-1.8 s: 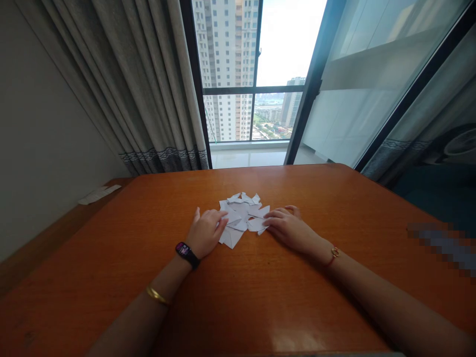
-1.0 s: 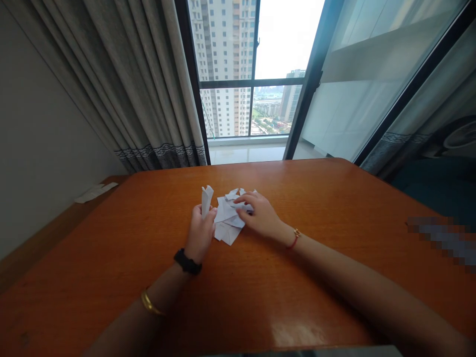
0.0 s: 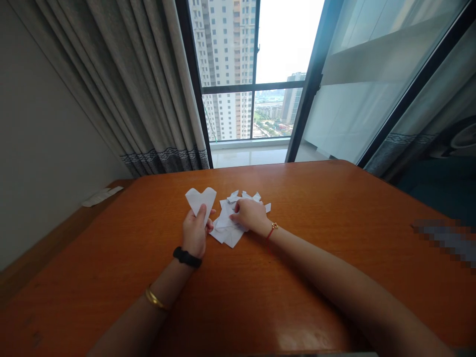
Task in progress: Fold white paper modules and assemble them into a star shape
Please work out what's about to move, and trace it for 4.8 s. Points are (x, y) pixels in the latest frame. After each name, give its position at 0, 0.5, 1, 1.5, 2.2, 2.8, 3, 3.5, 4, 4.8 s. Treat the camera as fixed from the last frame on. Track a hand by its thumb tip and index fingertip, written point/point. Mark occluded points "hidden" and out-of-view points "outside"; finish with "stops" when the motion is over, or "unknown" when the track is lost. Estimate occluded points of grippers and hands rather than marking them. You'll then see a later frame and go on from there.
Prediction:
stack of white paper hearts: (201, 202) (204, 197) (231, 208) (236, 225) (225, 205) (238, 214) (255, 223) (258, 232) (254, 213) (251, 245)
white paper heart: (228, 217) (227, 218) (245, 189) (239, 222) hidden hidden hidden hidden hidden hidden
left hand: (207, 204)/(207, 208) (210, 205)/(208, 209) (227, 214)/(227, 216) (233, 217)/(238, 225) (220, 214)/(227, 213) (239, 225)/(241, 223) (241, 235)/(242, 233) (245, 239)/(245, 239) (247, 230)/(242, 234) (252, 266)/(271, 243)
right hand: (229, 216)/(237, 212) (228, 221)/(238, 214) (249, 180)/(243, 181) (237, 208)/(232, 203) (241, 199)/(230, 196) (245, 219)/(237, 200) (262, 226)/(259, 221) (260, 234)/(257, 221) (264, 226)/(264, 211) (255, 259)/(250, 281)

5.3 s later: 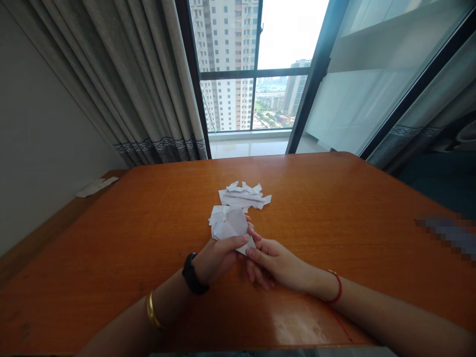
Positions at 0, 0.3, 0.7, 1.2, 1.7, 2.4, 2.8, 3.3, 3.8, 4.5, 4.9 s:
stack of white paper hearts: (234, 227) (245, 218) (242, 216) (243, 215) (254, 226) (252, 228) (258, 228) (298, 168) (290, 170) stops
white paper boat: (246, 196) (246, 196) (246, 196) (246, 196) (246, 196) (246, 196) (246, 196) (246, 196) (246, 196) (242, 195) (235, 213)
left hand: (250, 235)/(254, 223) (252, 229)/(252, 243) (249, 225)/(255, 237) (249, 227)/(249, 239) (255, 237)/(251, 249) (257, 235)/(251, 247) (257, 242)/(253, 249) (253, 235)/(250, 221) (254, 241)/(251, 224) (248, 230)/(248, 229) (241, 216)/(240, 213)
right hand: (248, 246)/(251, 278) (253, 232)/(253, 247) (252, 241)/(256, 250) (252, 237)/(254, 247) (262, 227)/(259, 235) (258, 228)/(261, 238) (262, 224)/(265, 225) (300, 168)/(303, 169) (294, 168)/(302, 169) (259, 199)/(259, 202) (248, 206)/(249, 210)

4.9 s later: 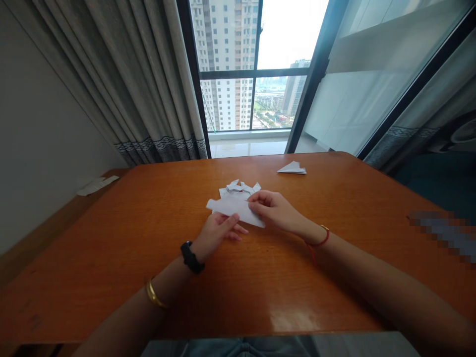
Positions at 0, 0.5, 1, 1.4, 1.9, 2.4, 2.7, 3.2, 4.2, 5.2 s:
white paper boat: (237, 209) (229, 221) (230, 209) (228, 214) (225, 223) (233, 226) (241, 215) (237, 219) (221, 203) (231, 207)
white paper boat: hidden (240, 196) (237, 229) (244, 243) (242, 248) (237, 222) hidden hidden hidden hidden
white paper boat: hidden hidden hidden (247, 197) (247, 197) (247, 197) (247, 197) (247, 197) (249, 198) (247, 180)
left hand: (242, 213)/(240, 210) (228, 210)/(230, 208) (225, 202)/(241, 204) (235, 213)/(238, 211) (231, 213)/(233, 209) (243, 228)/(243, 224) (245, 230)/(240, 221) (237, 225)/(236, 220) (222, 206)/(223, 204) (232, 210)/(234, 209)
right hand: (249, 203)/(249, 207) (258, 200)/(259, 202) (240, 226)/(241, 229) (242, 209)/(242, 211) (258, 226)/(256, 223) (258, 203)/(248, 204) (250, 212)/(251, 208) (250, 219)/(254, 220) (254, 205)/(259, 206) (262, 183)/(257, 191)

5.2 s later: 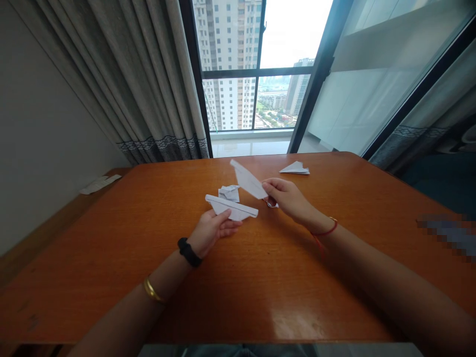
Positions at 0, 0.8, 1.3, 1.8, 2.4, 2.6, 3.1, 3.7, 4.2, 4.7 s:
white paper boat: (231, 208) (236, 212) (240, 221) (242, 222) (246, 223) (250, 220) (281, 186) (298, 180) stops
white paper boat: (248, 180) (236, 209) hidden hidden hidden hidden hidden hidden hidden hidden
left hand: (233, 211)/(235, 210) (246, 221)/(239, 210) (242, 229)/(242, 212) (237, 225)/(240, 224) (238, 226)/(241, 229) (239, 223)/(240, 229) (232, 212)/(229, 201) (238, 217)/(238, 217) (239, 219)/(240, 219) (239, 219)/(240, 220)
right hand: (263, 183)/(259, 192) (252, 212)/(253, 212) (255, 227)/(255, 224) (254, 223)/(260, 223) (252, 220)/(253, 220) (257, 213)/(259, 208) (289, 183)/(296, 179) (306, 180)/(311, 172) (308, 181)/(307, 177) (292, 185)/(294, 176)

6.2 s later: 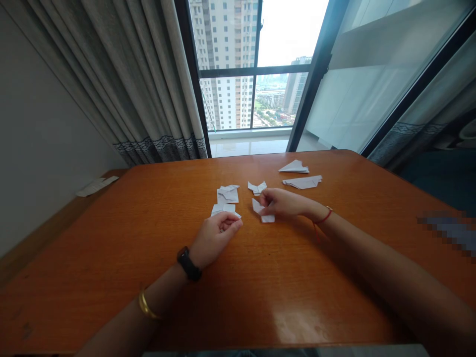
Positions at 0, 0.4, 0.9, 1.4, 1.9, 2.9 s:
small white winged origami bunch: (263, 210) (237, 221) (222, 214) (232, 218) (242, 228) (243, 229)
small white winged origami piece: (257, 187) (257, 187) (258, 198) (250, 196) (239, 226) hidden
small white winged origami piece: (228, 189) (228, 189) (228, 189) (228, 189) (228, 189) (242, 216)
left hand: (243, 223)/(241, 221) (239, 217)/(223, 201) (225, 212)/(227, 206) (229, 213)/(233, 205) (248, 225)/(249, 219) (238, 218)/(247, 219)
right hand: (259, 216)/(264, 208) (246, 201)/(245, 196) (258, 206)/(259, 197) (255, 198)/(254, 196) (244, 205)/(241, 203) (260, 213)/(249, 210)

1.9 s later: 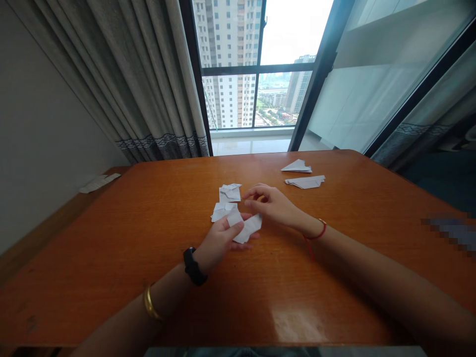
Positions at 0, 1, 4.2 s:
small white winged origami bunch: (245, 227) (246, 228) (319, 198)
small white winged origami piece: (231, 188) (245, 215) hidden
left hand: (250, 224)/(252, 218) (240, 217)/(250, 218) (258, 237)/(253, 225)
right hand: (247, 203)/(243, 202) (263, 212)/(252, 209) unknown

